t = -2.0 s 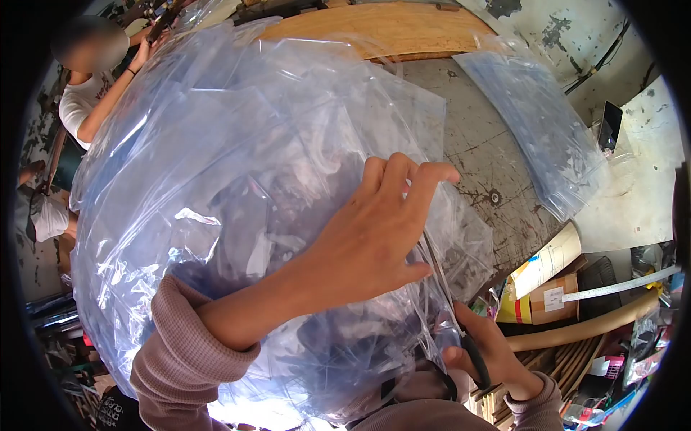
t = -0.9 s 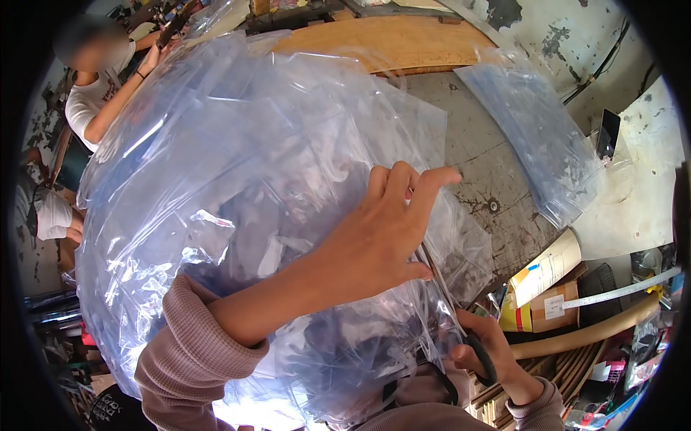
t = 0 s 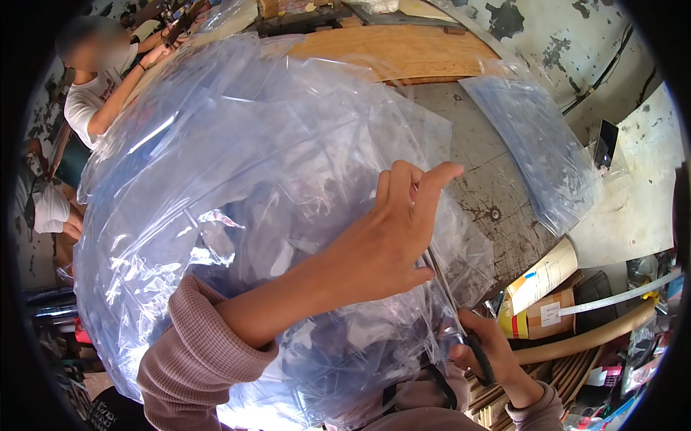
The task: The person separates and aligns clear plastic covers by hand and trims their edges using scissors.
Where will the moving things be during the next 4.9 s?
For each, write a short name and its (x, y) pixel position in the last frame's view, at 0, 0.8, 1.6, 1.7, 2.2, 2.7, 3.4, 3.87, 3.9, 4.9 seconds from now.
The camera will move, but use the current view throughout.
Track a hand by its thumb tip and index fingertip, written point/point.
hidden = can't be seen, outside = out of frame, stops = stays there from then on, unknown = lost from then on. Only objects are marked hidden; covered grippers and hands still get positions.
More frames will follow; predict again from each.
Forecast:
left hand: (428, 268)/(450, 168) (428, 273)/(449, 166) (433, 282)/(458, 171) (434, 282)/(459, 170) (420, 273)/(459, 197) (423, 263)/(462, 200) (422, 265)/(450, 212) (427, 263)/(446, 210) (428, 263)/(446, 211) (432, 268)/(446, 210)
right hand: (441, 353)/(444, 337) (453, 350)/(445, 334) (436, 348)/(443, 334) (436, 347)/(441, 333) (454, 362)/(444, 340) (443, 362)/(442, 337) (431, 365)/(441, 330) (426, 363)/(440, 331) (426, 363)/(440, 331) unknown

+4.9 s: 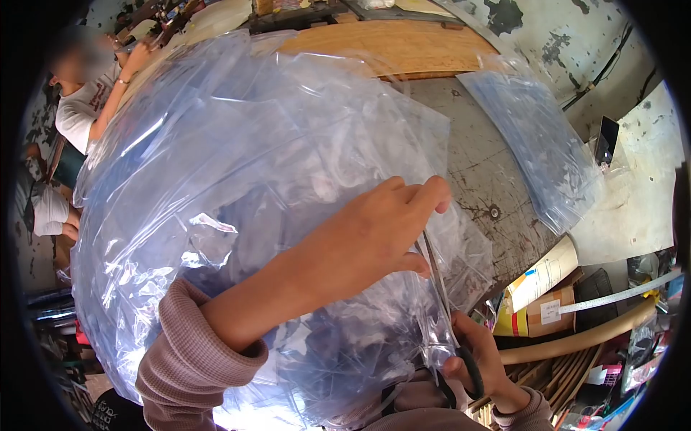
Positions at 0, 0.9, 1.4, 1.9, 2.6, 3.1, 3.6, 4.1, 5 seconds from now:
black-handled scissors: hidden (445, 310) (443, 309) (447, 309) (454, 309) (493, 231) (488, 214) stops
clear plastic cover: (313, 286) (312, 288) (316, 287) (317, 285) (316, 287) (324, 288) (325, 285) (315, 268) (317, 261)
left hand: (429, 270)/(443, 211) (427, 269)/(444, 207) (425, 271)/(438, 207) (428, 271)/(449, 184) (425, 276)/(462, 157) (417, 281)/(421, 273) (416, 276)/(423, 263) (418, 314)/(423, 309) (409, 298)/(412, 295)

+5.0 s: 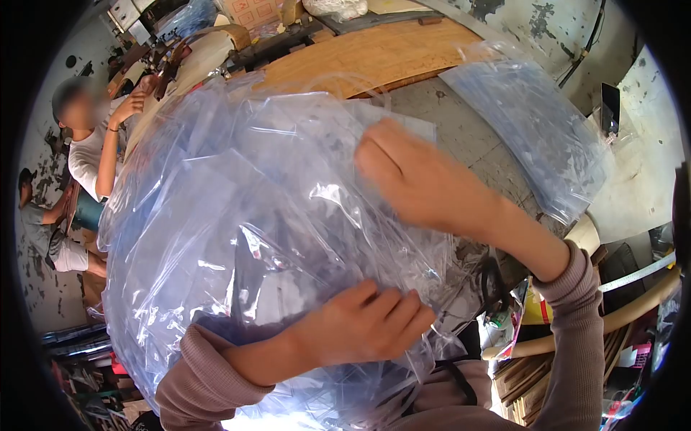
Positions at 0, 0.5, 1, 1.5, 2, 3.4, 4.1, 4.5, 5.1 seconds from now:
black-handled scissors: (483, 264) (483, 264) (483, 264) (483, 264) (483, 264) (483, 264) (486, 226) (519, 273) (451, 349)
clear plastic cover: (308, 291) (317, 306) (314, 330) (300, 326) (292, 328) (301, 321) (313, 317) (309, 318) (324, 324)
left hand: (403, 314)/(404, 312) (413, 331)/(421, 325) (386, 288)/(410, 275) (361, 305)/(386, 295) (365, 294)/(374, 287) (386, 276)/(391, 269) (392, 262)/(399, 261) (385, 261)/(394, 266) (425, 315)/(426, 311)
right hand: (380, 184)/(375, 169) (462, 65)/(467, 58) (484, 325)/(493, 301) (398, 321)/(401, 296) (390, 314)/(398, 297) (410, 292)/(423, 280) (501, 269)/(512, 229) (523, 293)/(534, 245) (435, 400)/(439, 364)

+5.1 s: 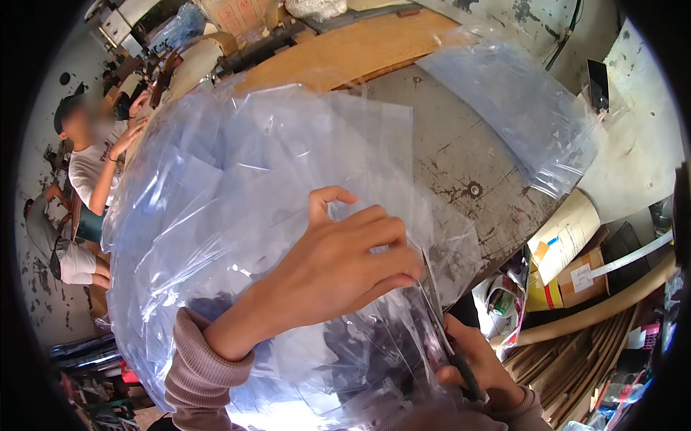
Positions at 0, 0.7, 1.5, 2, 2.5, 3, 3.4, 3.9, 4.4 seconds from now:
black-handled scissors: (441, 328) (428, 329) (424, 315) (417, 304) (417, 308) (416, 302) stops
left hand: (403, 286)/(403, 282) (369, 244)/(359, 205) (373, 221)/(350, 210) (377, 220)/(349, 210) (377, 216)/(350, 210) (379, 214)/(352, 208) stops
right hand: (425, 381)/(429, 344) (416, 377)/(425, 341) (412, 382)/(421, 335) (405, 373)/(420, 331) (401, 377)/(417, 318) (403, 374)/(423, 330) (412, 374)/(426, 333) (406, 371)/(421, 330) (408, 367)/(423, 331)

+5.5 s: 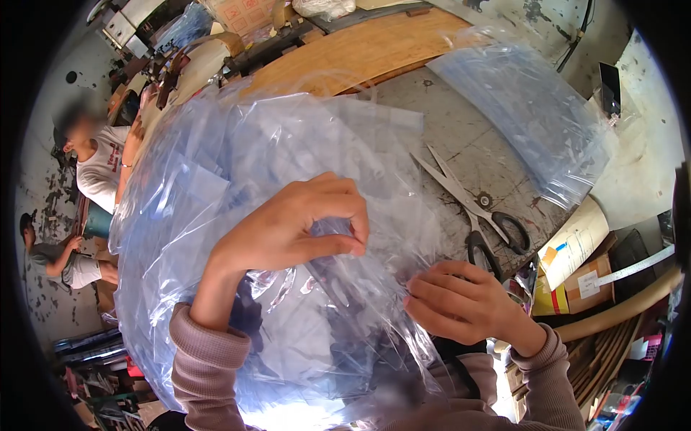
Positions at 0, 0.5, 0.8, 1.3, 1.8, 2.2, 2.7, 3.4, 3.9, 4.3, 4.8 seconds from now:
clear plastic cover: (302, 293) (295, 299) (295, 300) (296, 299) (296, 300) (299, 270) (297, 270) (298, 266) (295, 271) (286, 302) (306, 303)
left hand: (358, 257)/(353, 245) (360, 257)/(355, 245) (360, 255)/(356, 245) (360, 255)/(356, 245) (363, 261)/(361, 249) (394, 324)/(410, 318) (388, 326)/(392, 321) (392, 339)/(391, 333) (390, 341)/(395, 327) (397, 321)/(407, 318) (388, 286)/(383, 280)
right hand: (420, 307)/(408, 301) (421, 313)/(413, 308) (421, 312)/(414, 307) (417, 309)/(409, 302) (415, 308)/(410, 304) (419, 290)/(415, 278) (418, 312)/(408, 293) (417, 212)/(415, 199) outside (634, 249)/(625, 242) (442, 352)/(443, 329)

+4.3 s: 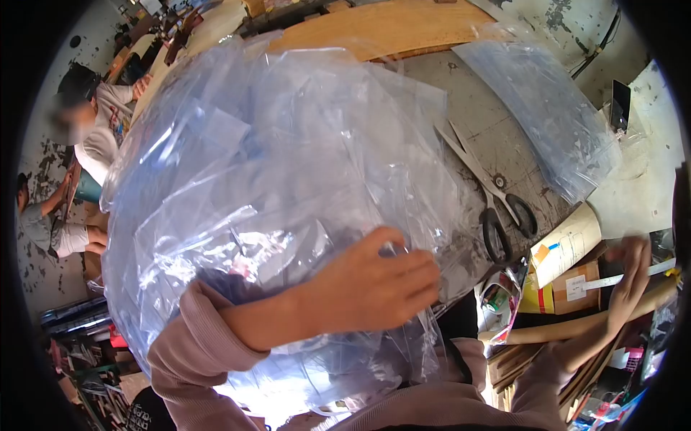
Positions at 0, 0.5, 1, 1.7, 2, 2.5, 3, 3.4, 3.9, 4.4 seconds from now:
clear plastic cover: (297, 264) (320, 265) (318, 262) (306, 250) (306, 252) (302, 250) (299, 251) (296, 252) (310, 226) (282, 239)
left hand: (413, 291)/(424, 287) (408, 253)/(407, 244) (407, 247)/(404, 236) (403, 269)/(409, 268) (388, 224)/(383, 233) (371, 214)/(379, 214) (357, 169)/(349, 131) (307, 153)/(318, 124) (282, 90)/(296, 79) (404, 363)/(407, 329)
right hand: (631, 250)/(623, 243) (451, 328)/(454, 304) (450, 322)/(459, 318) (449, 318)/(452, 303) (450, 321)/(455, 311) (455, 331)/(459, 317) (460, 326)/(466, 316) (459, 327)/(471, 319) (444, 296)/(454, 298) (448, 299)/(457, 305)

